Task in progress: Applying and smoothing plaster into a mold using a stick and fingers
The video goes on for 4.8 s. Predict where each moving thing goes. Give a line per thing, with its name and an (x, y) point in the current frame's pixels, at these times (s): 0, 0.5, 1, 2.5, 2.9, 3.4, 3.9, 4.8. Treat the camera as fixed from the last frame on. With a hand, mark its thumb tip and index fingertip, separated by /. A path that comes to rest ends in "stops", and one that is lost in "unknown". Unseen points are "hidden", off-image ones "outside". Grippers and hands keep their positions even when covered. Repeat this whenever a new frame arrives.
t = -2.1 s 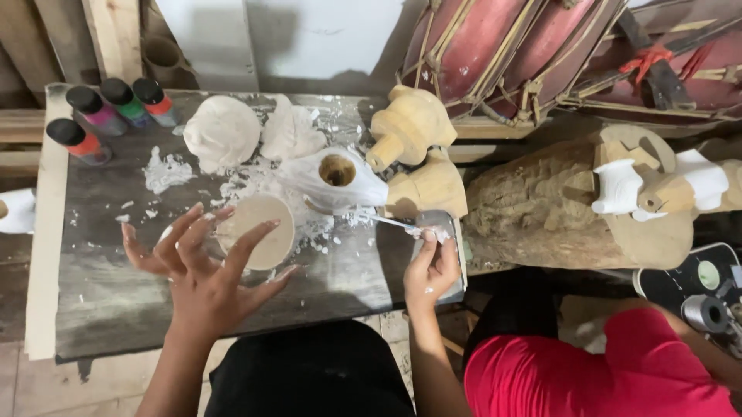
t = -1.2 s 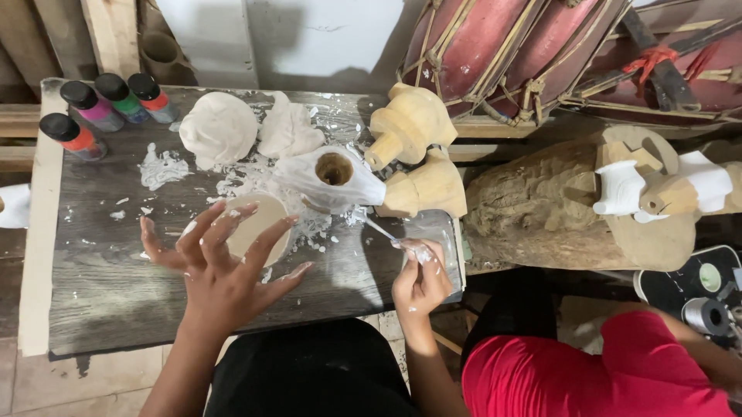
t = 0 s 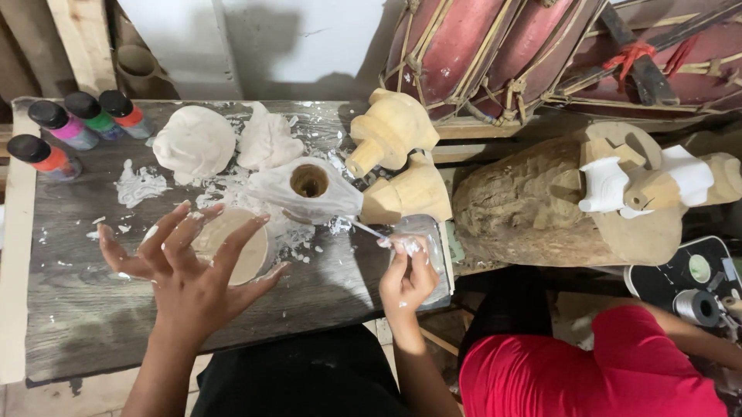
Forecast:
thin plaster-coated brush stick: (384, 237) (392, 224) (399, 234) (251, 238) (273, 247) (346, 244) (324, 251) (339, 258)
left hand: (293, 262)/(258, 226) (285, 253)/(258, 223) (288, 260)/(252, 227) (234, 289)/(198, 250) (234, 290)/(200, 247) (222, 282)/(187, 238) (219, 284)/(182, 238) (218, 281)/(185, 232)
right hand: (404, 244)/(390, 243) (410, 228)/(397, 231) (422, 243)/(407, 243) (239, 253)/(243, 245) (303, 250)/(290, 239) (376, 259)/(369, 253) (345, 272)/(345, 265) (359, 281)/(358, 271)

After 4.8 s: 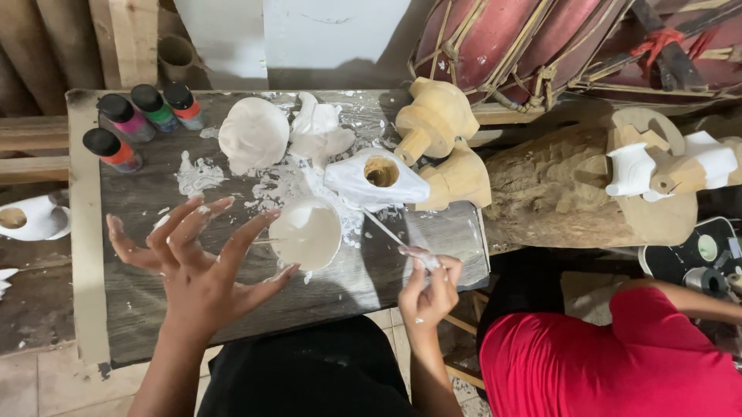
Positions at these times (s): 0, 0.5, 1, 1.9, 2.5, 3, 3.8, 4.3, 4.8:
thin plaster-coated brush stick: (398, 240) (398, 239) (379, 229) (406, 238) (401, 244) (412, 241) (412, 241) (429, 222) (428, 221)
left hand: (303, 262)/(271, 217) (315, 264)/(283, 217) (319, 264)/(287, 217) (315, 257)/(283, 213) (306, 261)/(275, 220) (306, 262)/(276, 224) (330, 261)/(299, 228) (338, 263)/(317, 237) (377, 261)/(348, 228)
right hand: (418, 261)/(416, 253) (421, 255)/(412, 247) (398, 245)/(391, 237) (426, 253)/(415, 246) (419, 264)/(415, 256) (431, 260)/(427, 253) (434, 256)/(427, 250) (449, 236)/(440, 230) (442, 232)/(436, 226)

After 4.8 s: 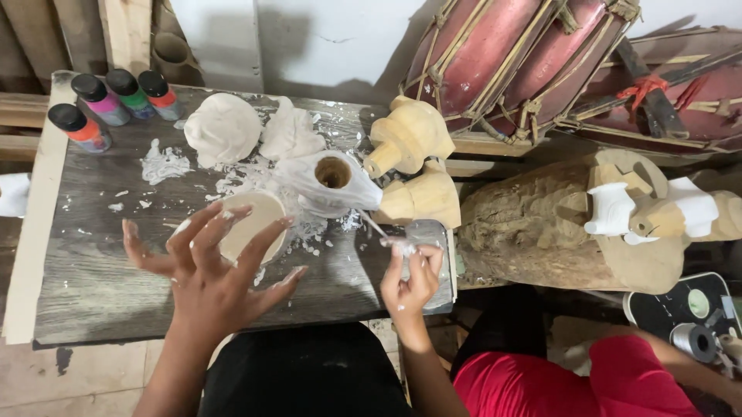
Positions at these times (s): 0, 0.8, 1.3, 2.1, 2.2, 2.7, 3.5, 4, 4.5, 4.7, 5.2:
thin plaster-coated brush stick: (384, 235) (383, 234) (402, 255) (392, 241) (390, 239) (371, 235) (374, 232) (311, 243) (249, 232) (260, 236) (373, 211)
left hand: (312, 264)/(285, 227) (332, 214)/(316, 175) (319, 226)/(309, 191) (295, 231)/(290, 194) (294, 230)/(287, 195) (278, 226)/(275, 191) (262, 227)/(258, 191) (250, 234)/(247, 189) (230, 249)/(229, 197) (229, 250)/(227, 198) (224, 248)/(213, 194)
right hand: (396, 248)/(391, 242) (397, 243)/(390, 239) (427, 275)/(421, 267) (419, 263)/(413, 257) (415, 258)/(408, 253) (394, 246)/(383, 241) (403, 249)/(393, 243) (339, 261)/(323, 255) (253, 243)/(241, 238) (261, 244)/(246, 242) (425, 227)/(409, 228)

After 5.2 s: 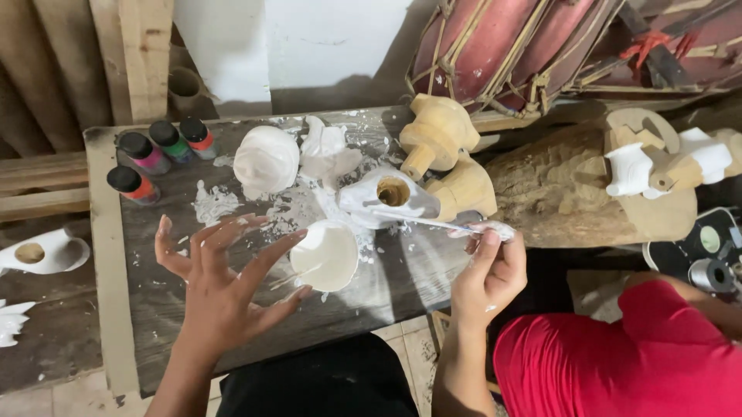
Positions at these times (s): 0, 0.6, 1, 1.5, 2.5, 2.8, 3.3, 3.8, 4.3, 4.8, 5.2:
thin plaster-coated brush stick: (441, 225) (442, 204) (441, 199) (446, 208) (442, 201) (437, 204) (420, 197) (421, 212) (442, 220) (445, 228) (451, 228)
left hand: (313, 282)/(297, 236) (317, 269)/(300, 233) (322, 264)/(301, 229) (324, 253)/(303, 220) (360, 235)/(339, 210) (358, 237)/(340, 211) (352, 237)/(340, 208) (348, 239)/(339, 209) (351, 239)/(338, 212) (349, 244)/(336, 214) (361, 247)/(345, 211)
right hand: (498, 234)/(476, 234) (492, 206)/(473, 205) (487, 201)/(473, 197) (491, 204)/(469, 206) (481, 198)/(460, 199) (473, 203)/(451, 203) (458, 198)/(446, 198) (456, 210)/(440, 207) (480, 222)/(460, 218) (484, 234)/(464, 229) (493, 237)/(472, 229)

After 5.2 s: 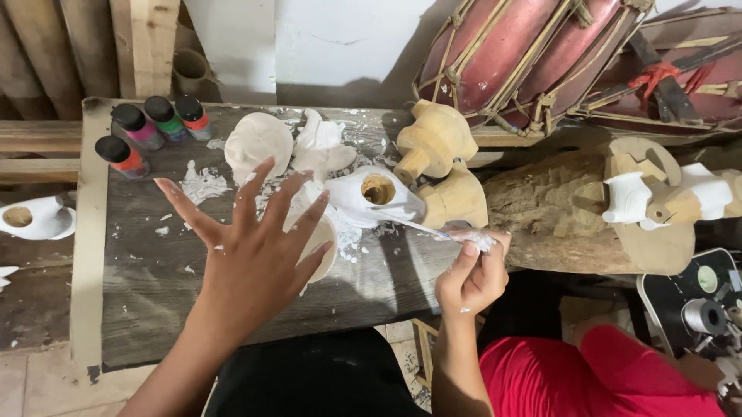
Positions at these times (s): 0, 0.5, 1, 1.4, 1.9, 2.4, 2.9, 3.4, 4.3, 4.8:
thin plaster-coated brush stick: (434, 233) (439, 235) (448, 234) (450, 236) (470, 237) (459, 233) (435, 229) (416, 234) (440, 241) (430, 242)
left hand: (339, 242)/(327, 203) (341, 244)/(333, 206) (361, 252)/(360, 199) (333, 235)/(371, 202) (336, 231)/(375, 206) (342, 220)/(371, 203) (321, 225)/(373, 197) (321, 226)/(357, 205) (334, 224)/(349, 214) (336, 226)/(341, 217)
right hand: (474, 245)/(456, 237) (477, 246)/(458, 240) (483, 247)/(465, 240) (484, 247)/(464, 239) (508, 249)/(486, 243) (504, 241)/(479, 236) (471, 239)/(457, 228) (448, 240)/(434, 236) (478, 258)/(464, 247) (460, 257)/(446, 245)

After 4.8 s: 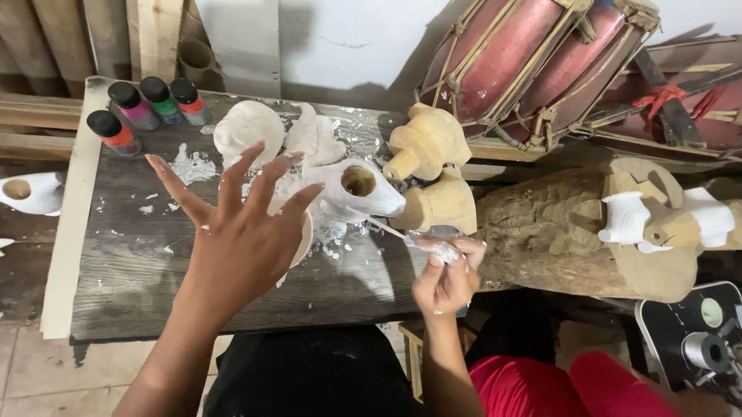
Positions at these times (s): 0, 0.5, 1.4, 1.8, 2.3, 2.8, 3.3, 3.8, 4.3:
thin plaster-coated brush stick: (407, 239) (395, 240) (369, 234) (360, 256) (279, 236) (292, 245) (414, 249) (408, 240) (426, 243)
left hand: (309, 211)/(314, 203) (280, 211)/(293, 199) (257, 212)/(270, 200) (245, 217)/(258, 194) (244, 220)/(252, 205) (247, 229)/(258, 211) (244, 222)/(255, 205) stops
right hand: (436, 255)/(424, 244) (421, 256)/(411, 246) (397, 255)/(388, 244) (392, 279)/(382, 273) (279, 238)/(279, 235) (296, 247)/(285, 243) (455, 269)/(436, 261) (443, 253)/(427, 246) (458, 261)/(445, 251)

